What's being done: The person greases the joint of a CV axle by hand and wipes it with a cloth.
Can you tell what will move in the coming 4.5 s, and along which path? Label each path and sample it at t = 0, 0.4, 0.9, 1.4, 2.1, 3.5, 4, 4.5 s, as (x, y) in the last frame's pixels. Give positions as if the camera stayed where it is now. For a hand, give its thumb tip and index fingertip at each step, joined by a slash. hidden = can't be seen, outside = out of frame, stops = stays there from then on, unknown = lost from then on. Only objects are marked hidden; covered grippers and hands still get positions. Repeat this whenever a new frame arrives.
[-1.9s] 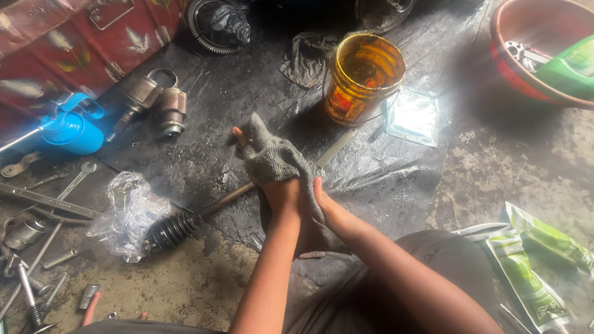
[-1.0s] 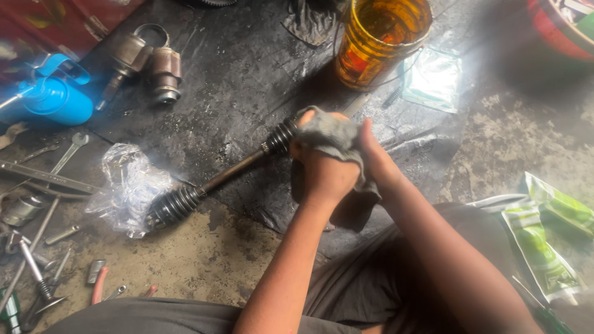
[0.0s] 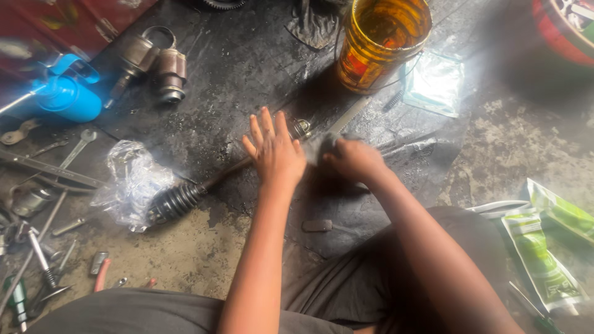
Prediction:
CV axle with black rubber boots: (234, 169) (235, 177) (232, 184) (222, 184) (226, 187) (239, 173) (270, 171) (280, 173)
grey knitted wiping cloth: (327, 153) (333, 154) (334, 149) (328, 155) (339, 160) (354, 146) (334, 187) (344, 198)
left hand: (296, 143)/(277, 116) (299, 152)/(278, 123) (297, 142)/(278, 122) (282, 141)/(268, 120) (291, 156)/(270, 121) (307, 148)/(299, 104) (323, 171)/(335, 141) (318, 185)/(331, 151)
right hand: (327, 157)/(340, 149) (323, 158)/(334, 148) (322, 159)/(328, 143) (319, 162)/(324, 146) (326, 157)/(329, 149) (373, 141)/(357, 114) (336, 156)/(334, 129) (337, 161)/(336, 148)

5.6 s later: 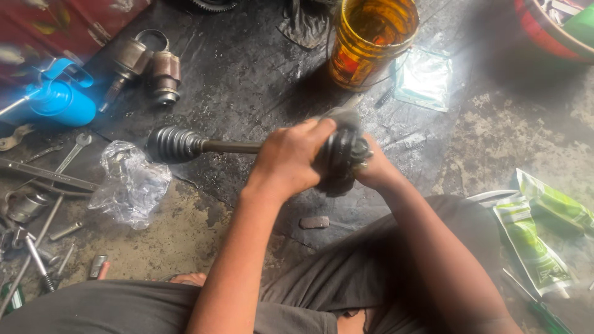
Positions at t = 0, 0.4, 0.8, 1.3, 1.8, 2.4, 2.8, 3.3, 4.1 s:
CV axle with black rubber boots: (254, 148) (263, 150) (246, 140) (247, 143) (243, 145) (241, 143) (250, 153) (258, 145) (251, 155)
grey knitted wiping cloth: (342, 162) (351, 167) (346, 124) (338, 183) (372, 148) (349, 159) (337, 174) (344, 189) (348, 180)
left hand: (316, 158)/(330, 128) (321, 153)/(332, 121) (307, 141)/(309, 111) (295, 136)/(287, 97) (288, 132)/(285, 94) (298, 146)/(301, 108) (305, 147)/(315, 122) (301, 131)/(307, 116) (315, 151)/(314, 112)
right hand: (339, 159)/(334, 151) (347, 149)/(346, 138) (349, 148)/(335, 126) (345, 186)/(321, 177) (364, 169)/(350, 141) (323, 180)/(318, 166) (323, 179)/(320, 172) (345, 156)/(327, 159) (355, 149)/(337, 142)

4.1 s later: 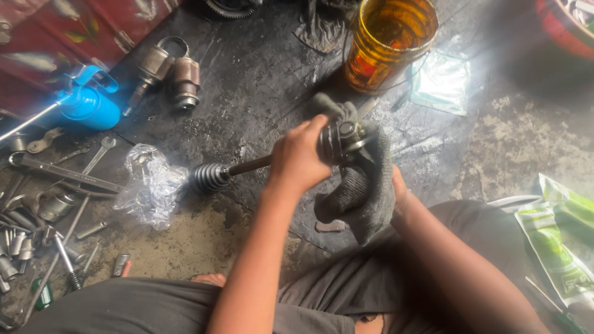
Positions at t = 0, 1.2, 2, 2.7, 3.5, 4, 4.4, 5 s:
CV axle with black rubber boots: (269, 161) (268, 157) (276, 145) (268, 168) (277, 180) (282, 174) (273, 169) (280, 175)
grey knitted wiping cloth: (364, 186) (358, 166) (351, 168) (357, 166) (357, 157) (365, 146) (366, 132) (424, 98)
left hand: (331, 157)/(331, 119) (321, 167)/(318, 112) (313, 137)/(317, 130) (327, 155)/(316, 143) (339, 167)/(338, 151) (356, 161)/(329, 138) (331, 157)/(316, 128) (333, 159)/(325, 148)
right hand: (371, 154)/(353, 148) (350, 164)/(338, 157) (364, 155)/(344, 158) (364, 166)/(349, 168) (358, 148)/(349, 147) (369, 136)/(357, 134) (434, 106)/(437, 104) (480, 86)/(450, 87)

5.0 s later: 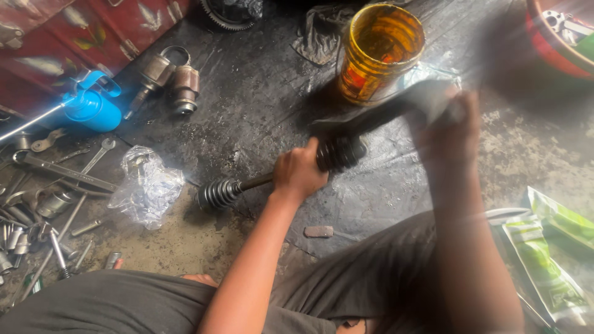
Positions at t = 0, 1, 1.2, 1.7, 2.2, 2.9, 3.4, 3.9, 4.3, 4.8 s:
CV axle with black rubber boots: (274, 176) (279, 132) (284, 135) (276, 126) (285, 123) (276, 117) (279, 122) (272, 128) (263, 151) (268, 163)
grey knitted wiping cloth: (408, 104) (384, 149) (375, 147) (371, 149) (355, 164) (329, 171) (325, 170) (327, 165) (322, 189) (348, 173)
left hand: (325, 162)/(318, 152) (308, 126)/(297, 98) (304, 141)/(306, 110) (302, 131)/(295, 116) (304, 132)/(311, 118) (297, 125)/(299, 114) (295, 126)/(302, 116) (304, 134)/(302, 120) (306, 152)/(297, 143) (293, 135)/(294, 129)
right hand: (460, 94)/(433, 94) (404, 138)/(408, 125) (377, 152)/(382, 133) (385, 126)/(392, 127) (372, 129)/(373, 133) (337, 169)/(344, 168) (342, 175)/(347, 173) (342, 166)/(350, 167) (333, 178)/(338, 170) (363, 149)/(352, 150)

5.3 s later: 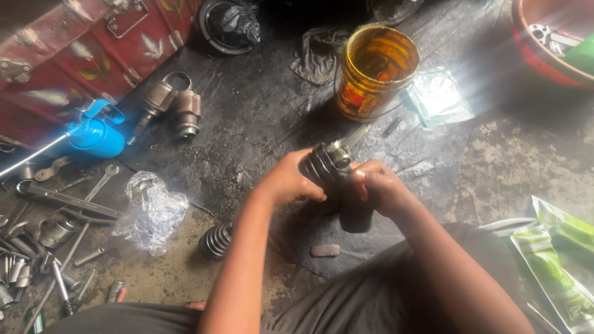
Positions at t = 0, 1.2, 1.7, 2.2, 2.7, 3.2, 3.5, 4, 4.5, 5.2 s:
CV axle with black rubber boots: (277, 197) (266, 190) (264, 183) (259, 201) (265, 185) (263, 186) (263, 193) (267, 196) (266, 174) (266, 195)
grey knitted wiping cloth: (355, 202) (356, 201) (342, 194) (342, 201) (340, 184) (334, 173) (332, 172) (326, 165) (331, 164) (324, 167)
left hand: (322, 198)/(331, 161) (317, 168)/(306, 128) (299, 169)/(304, 127) (314, 192)/(312, 180) (316, 161)/(308, 142) (313, 191)/(318, 174) (321, 197)/(312, 182) (320, 178)/(308, 183) (314, 175)/(308, 170) (335, 179)/(320, 171)
right hand: (361, 175)/(366, 196) (353, 160)/(349, 184) (337, 155)/(329, 167) (339, 175)/(349, 194) (361, 164)/(337, 169) (352, 176)/(354, 198) (342, 196)/(358, 209) (345, 174)/(357, 193) (364, 155)/(344, 165) (359, 169)/(364, 192)

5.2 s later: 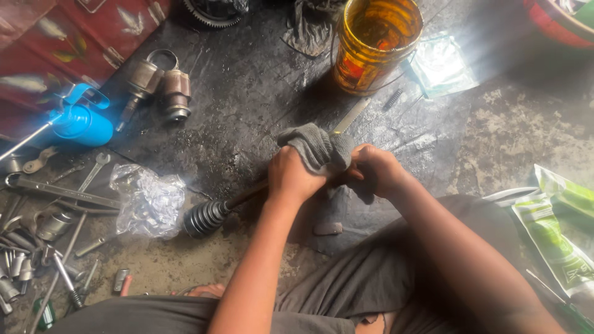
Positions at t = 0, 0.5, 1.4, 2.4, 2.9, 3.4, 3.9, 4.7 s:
CV axle with black rubber boots: (264, 186) (268, 174) (268, 180) (268, 160) (264, 176) (271, 176) (279, 189) (259, 166)
grey knitted wiping cloth: (323, 153) (323, 150) (320, 138) (325, 128) (319, 139) (323, 131) (335, 146) (314, 132)
left hand: (335, 165)/(319, 157) (331, 152)/(311, 133) (338, 155)/(320, 147) (327, 159)/(310, 127) (320, 162)/(302, 152) (330, 152)/(321, 148) (343, 168)/(326, 149) (321, 145)/(311, 137)
right hand: (360, 153)/(366, 176) (372, 149)/(364, 167) (357, 155)/(358, 175) (362, 126)/(358, 155) (354, 165)/(367, 182) (368, 128)/(364, 153) (375, 162)/(373, 180) (348, 172)/(327, 149)

